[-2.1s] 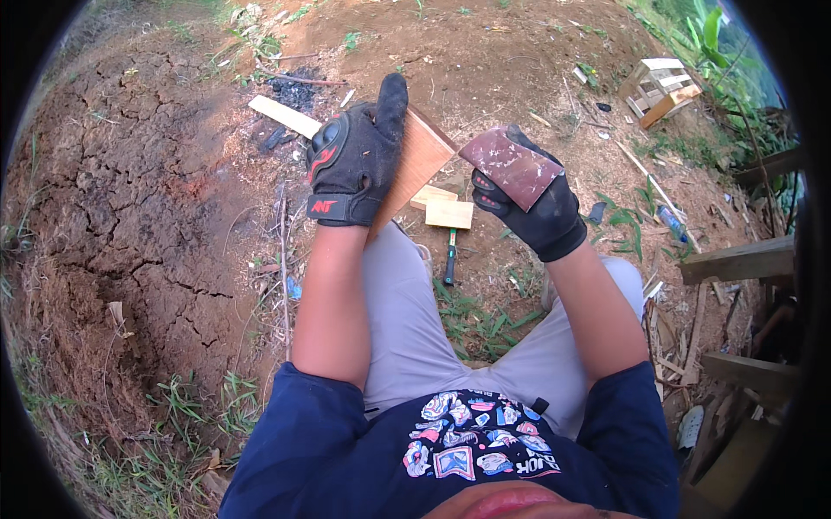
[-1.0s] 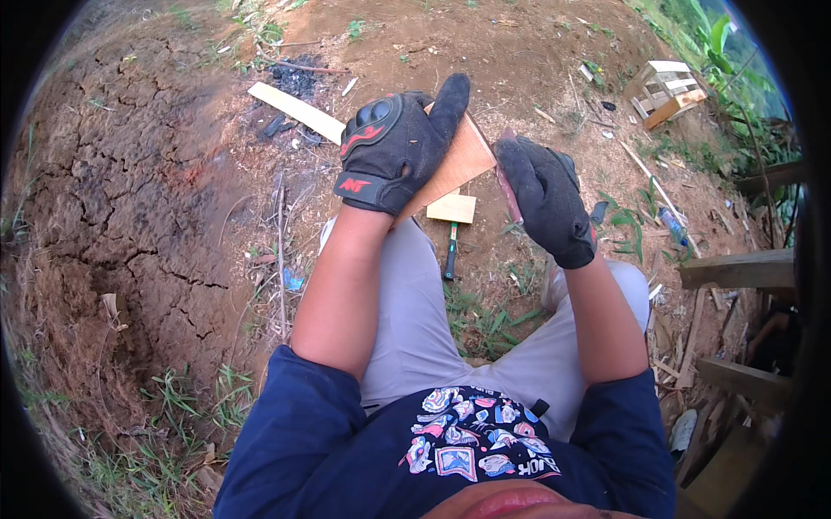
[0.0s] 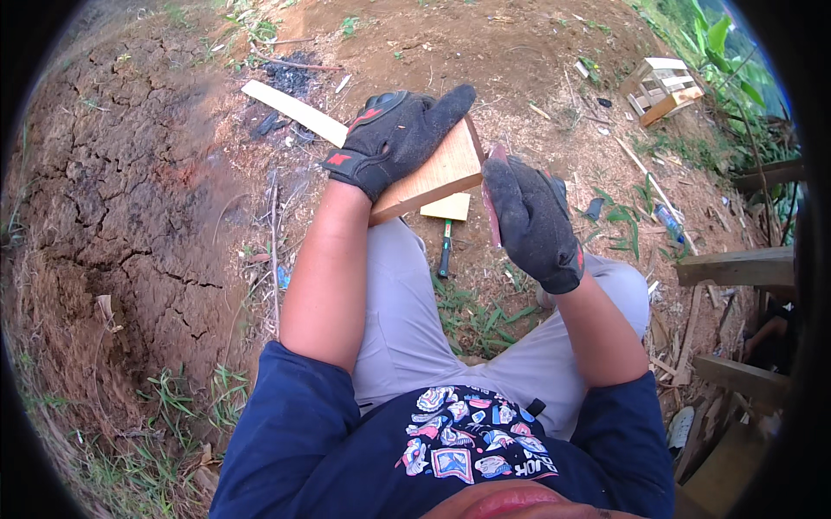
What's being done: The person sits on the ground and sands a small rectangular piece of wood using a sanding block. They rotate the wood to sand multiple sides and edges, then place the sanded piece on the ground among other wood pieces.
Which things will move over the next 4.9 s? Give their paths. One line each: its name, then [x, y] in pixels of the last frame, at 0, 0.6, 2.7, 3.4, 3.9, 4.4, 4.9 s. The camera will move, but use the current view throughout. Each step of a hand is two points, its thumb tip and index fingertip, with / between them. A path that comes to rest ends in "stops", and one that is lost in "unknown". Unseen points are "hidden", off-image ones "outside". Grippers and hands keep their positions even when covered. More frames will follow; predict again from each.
rectangular wood block: [435, 171] [404, 189] [437, 168] [446, 144] [494, 154] [485, 158] [500, 179]
maroon sandpaper piece: [492, 197] [469, 249] [503, 147] [489, 156] [565, 124] [568, 144] [571, 142]
left hand: [460, 120]/[463, 104] [415, 157]/[447, 128] [458, 112]/[457, 102] [479, 170]/[466, 99] [530, 172]/[499, 89] [526, 181]/[490, 98] [541, 197]/[501, 119]
right hand: [495, 189]/[490, 187] [460, 249]/[463, 238] [501, 125]/[503, 143] [498, 124]/[477, 139] [569, 143]/[582, 105] [579, 164]/[578, 152] [597, 153]/[589, 132]

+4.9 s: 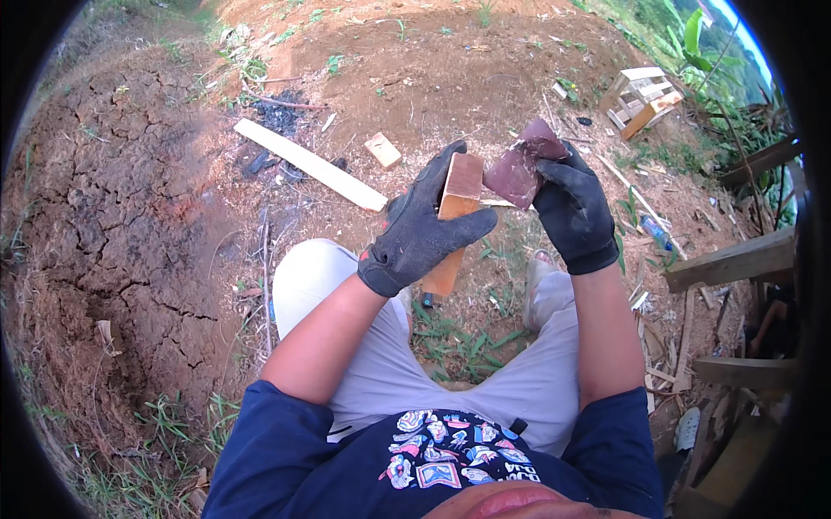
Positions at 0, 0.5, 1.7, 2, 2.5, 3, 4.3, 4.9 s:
rectangular wood block: [454, 208] [467, 200] [434, 217] [461, 203] [441, 192] [446, 204] [439, 211] [447, 202]
maroon sandpaper piece: [522, 165] [504, 165] [478, 208] [481, 201] [488, 184] [496, 177] [477, 208] [496, 183]
left hand: [492, 220]/[454, 151] [506, 227]/[468, 153] [446, 193]/[430, 152] [497, 228]/[464, 182] [459, 236]/[446, 174] [464, 247]/[452, 195] [463, 246]/[446, 200] [463, 244]/[450, 194]
right hand: [548, 171]/[538, 152] [513, 181]/[508, 163] [482, 202]/[474, 191] [477, 198]/[459, 187] [487, 192]/[473, 149] [496, 209]/[482, 169] [487, 198]/[469, 165] [488, 190]/[470, 158]

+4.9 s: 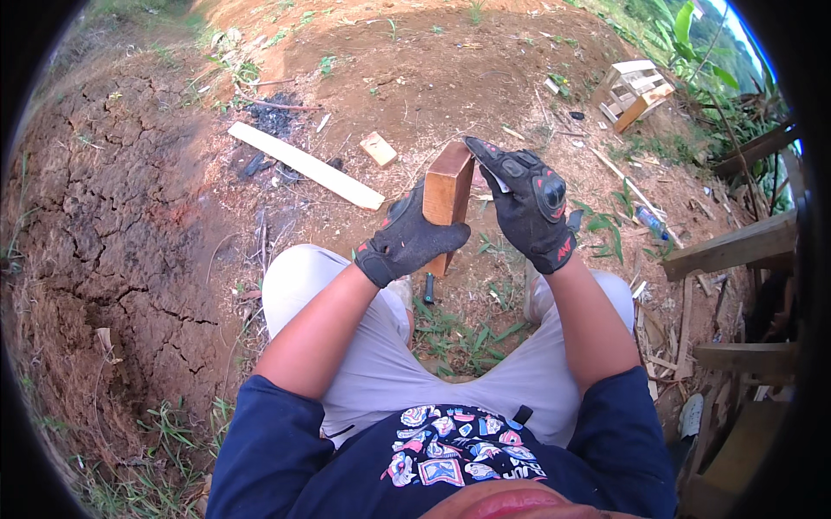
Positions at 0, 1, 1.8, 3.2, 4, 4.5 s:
maroon sandpaper piece: [496, 176] [475, 188] [470, 208] [468, 185] hidden hidden
left hand: [465, 237]/[449, 189] [460, 235]/[451, 192] [459, 237]/[446, 196] [456, 223]/[436, 181] [464, 218]/[431, 181] [464, 212]/[434, 187]
right hand: [488, 184]/[469, 153] [477, 202]/[458, 160] [472, 206]/[451, 167] [479, 198]/[461, 154] [469, 191]/[463, 160] [465, 192]/[463, 163]

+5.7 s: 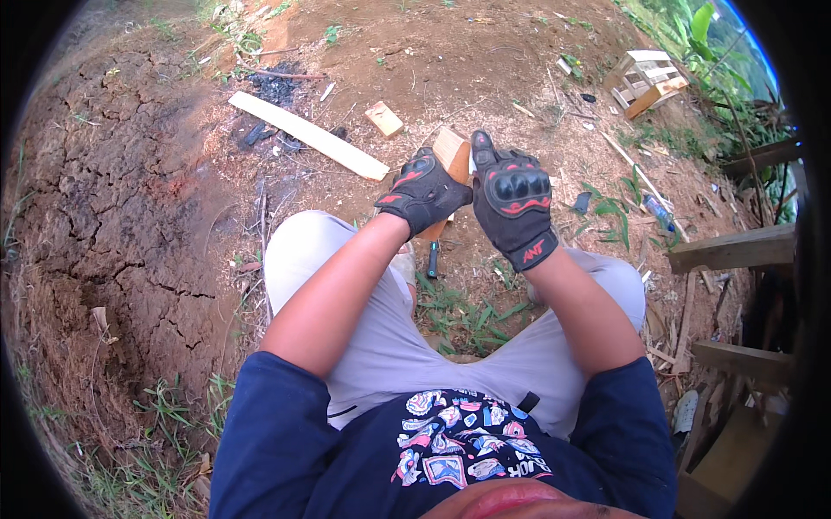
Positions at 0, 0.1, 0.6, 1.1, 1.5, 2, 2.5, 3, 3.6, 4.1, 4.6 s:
rectangular wood block: [452, 162] [448, 154] [448, 160] [448, 161] [472, 179] [435, 169] [434, 187] [440, 172] stops
maroon sandpaper piece: [471, 165] [450, 194] [449, 199] [448, 203] [522, 174] [488, 180] [473, 171] [500, 177] [481, 158] [478, 168] [474, 166]
left hand: [477, 190]/[446, 162] [473, 187]/[446, 160] [475, 191]/[450, 167] [458, 197]/[441, 176] [472, 183]/[467, 170] [389, 102]/[425, 125] [419, 141]/[420, 107] [412, 103]/[413, 118] [428, 130]/[421, 99] [424, 127]/[413, 98] [413, 130]/[400, 98]
right hand: [488, 169]/[474, 133] [471, 189]/[456, 149] [476, 180]/[471, 147] [471, 201]/[458, 171] [522, 155]/[514, 154] [496, 179]/[489, 145] [484, 186]/[487, 140] [501, 189]/[488, 144] [491, 170]/[491, 132] [488, 176]/[486, 130] [487, 172]/[477, 126]

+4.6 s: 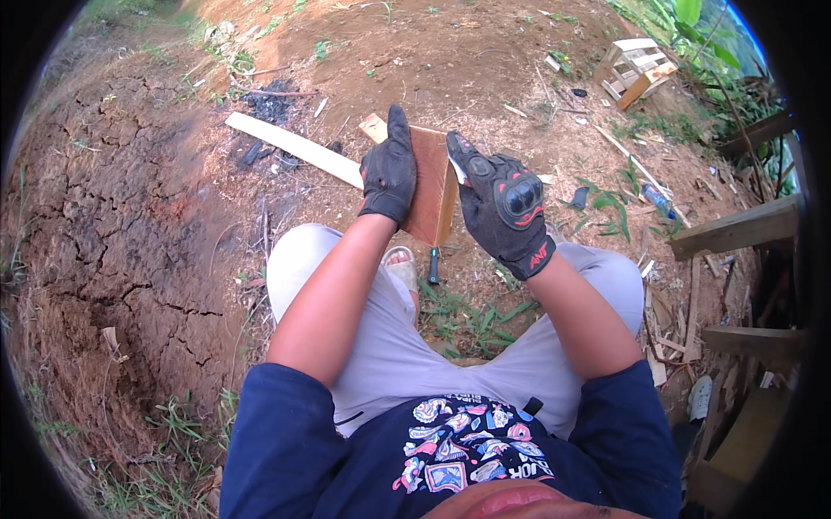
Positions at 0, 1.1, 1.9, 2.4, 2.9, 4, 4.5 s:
rectangular wood block: [430, 184] [422, 180] [424, 184] [426, 181] [426, 180] [416, 178] [419, 155]
maroon sandpaper piece: [457, 169] [441, 131] [441, 133] [446, 126] [450, 119] [443, 139] [465, 166]
left hand: [401, 139]/[385, 109] [390, 115]/[386, 140] [399, 122]/[387, 114] [397, 135]/[383, 107] [400, 113]/[388, 114] [386, 106]/[397, 142] [376, 119]/[390, 133]
right hand: [471, 173]/[456, 130] [448, 155]/[445, 123] [459, 156]/[446, 118] [463, 151]/[447, 117] [463, 152]/[451, 109] [456, 163]/[442, 121] [467, 161]/[454, 140]

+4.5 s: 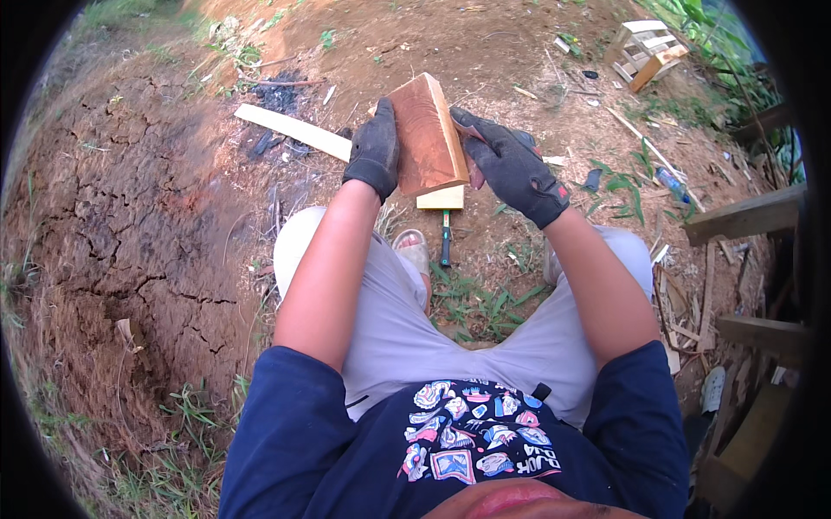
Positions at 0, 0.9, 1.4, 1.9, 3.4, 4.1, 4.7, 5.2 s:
rectangular wood block: [426, 136] [354, 205] [512, 170] [611, 235] [623, 257] [600, 253] [593, 250] [587, 250]
maroon sandpaper piece: [470, 145] [404, 168] [579, 122] [659, 238] [658, 220] [635, 234] [616, 251] [604, 256]
left hand: [381, 102]/[397, 116] [389, 240]/[350, 220] [467, 175]/[442, 148] [629, 205]/[626, 192] [635, 221]/[631, 206] [629, 222]/[619, 199] [614, 218]/[609, 211] [616, 214]/[607, 208]
right hand: [472, 140]/[459, 119] [396, 186]/[393, 183] [578, 132]/[565, 127] [678, 236]/[669, 228] [662, 238]/[655, 225] [631, 253]/[624, 234] [619, 257]/[612, 247] [612, 266]/[604, 252]

